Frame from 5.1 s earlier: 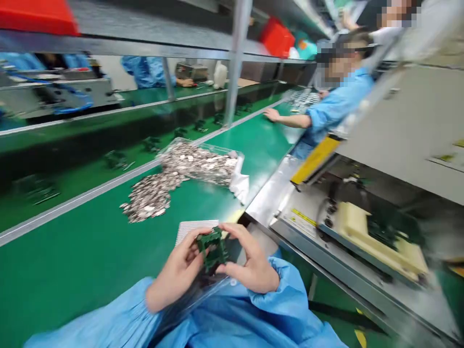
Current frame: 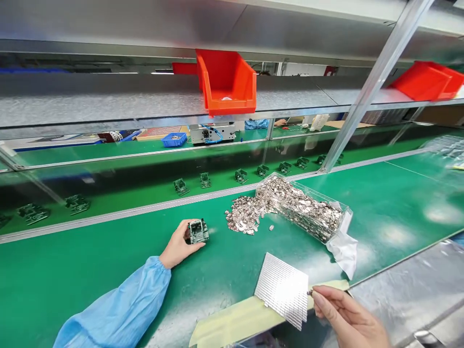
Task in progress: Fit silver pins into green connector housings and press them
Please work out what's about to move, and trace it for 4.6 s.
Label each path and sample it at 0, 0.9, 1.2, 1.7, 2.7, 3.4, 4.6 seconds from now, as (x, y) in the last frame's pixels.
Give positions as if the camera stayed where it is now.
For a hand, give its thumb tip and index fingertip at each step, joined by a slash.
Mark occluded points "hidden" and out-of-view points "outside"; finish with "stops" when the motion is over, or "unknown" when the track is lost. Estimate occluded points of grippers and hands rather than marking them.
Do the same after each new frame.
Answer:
green connector housing: (197, 232) (268, 275) (270, 280) (267, 280) (304, 320) hidden hidden
left hand: (205, 242)/(200, 223) (272, 293)/(267, 263) (272, 294)/(269, 266) (266, 282)/(265, 265) (315, 323)/(301, 302) outside unknown

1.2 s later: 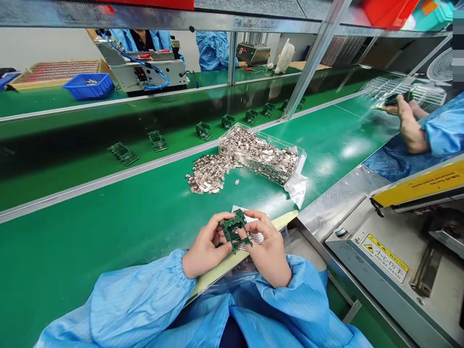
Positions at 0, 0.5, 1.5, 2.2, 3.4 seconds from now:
green connector housing: (236, 231) (233, 231) (265, 255) outside outside
left hand: (238, 242)/(235, 218) (232, 233)/(231, 218) (274, 256)/(263, 241) (338, 330)/(340, 321) outside
right hand: (239, 229)/(242, 236) (237, 229)/(240, 232) (276, 270)/(279, 235) outside outside

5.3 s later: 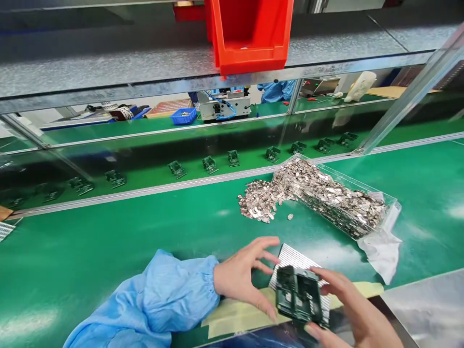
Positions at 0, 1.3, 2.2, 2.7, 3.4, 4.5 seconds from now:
green connector housing: (299, 295) (311, 271) (320, 284) (317, 284) (305, 278) hidden
left hand: (274, 323)/(279, 243) (335, 305)/(320, 262) (329, 299)/(327, 269) (331, 301)/(328, 272) (330, 293)/(320, 263) outside
right hand: (306, 316)/(312, 273) (313, 328)/(310, 346) (333, 287)/(327, 288) (334, 285)/(340, 297) (410, 320)/(400, 296) unknown

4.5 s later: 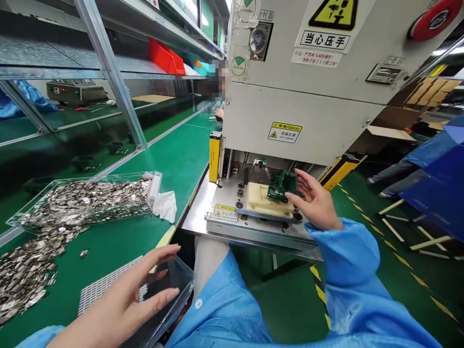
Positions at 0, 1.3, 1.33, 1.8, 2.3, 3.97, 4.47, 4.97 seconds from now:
green connector housing: (283, 186) hidden hidden (273, 189) (273, 189) hidden hidden hidden
left hand: (169, 289)/(177, 249) (152, 270)/(189, 272) (156, 261)/(193, 267) (185, 219)/(192, 221) (201, 206)/(203, 212) unknown

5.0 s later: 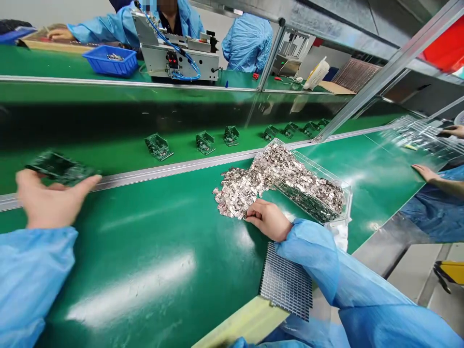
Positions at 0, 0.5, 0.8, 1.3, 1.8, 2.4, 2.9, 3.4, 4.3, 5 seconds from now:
green connector housing: (62, 169) (249, 260) (285, 289) (285, 294) (282, 303) (284, 313) (291, 251) (301, 264) (309, 273) (330, 299)
left hand: (109, 176)/(61, 172) (269, 289)/(245, 256) (300, 318)/(280, 270) (291, 312)/(279, 277) (288, 304)/(276, 279) (290, 316)/(283, 293) (302, 261)/(291, 241) (307, 273)/(303, 254) (315, 279)/(302, 257) (317, 304)/(322, 281)
right hand: (248, 218)/(248, 219) (314, 271)/(304, 263) (329, 311)/(323, 314) (291, 298)/(290, 300) (294, 303)/(295, 301) (296, 317)/(305, 324) (324, 315)/(305, 316) (305, 317)/(294, 322) (313, 317)/(305, 318) (331, 300)/(328, 307)

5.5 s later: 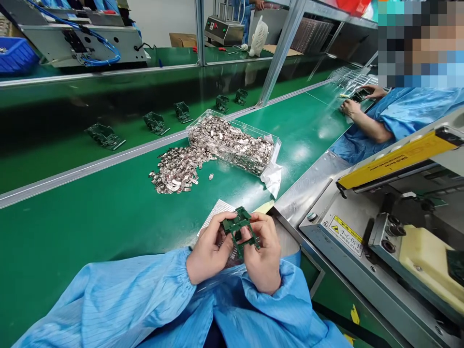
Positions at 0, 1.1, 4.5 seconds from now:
green connector housing: (240, 230) outside hidden
left hand: (234, 235)/(236, 218) outside unknown
right hand: (245, 227)/(243, 231) outside unknown

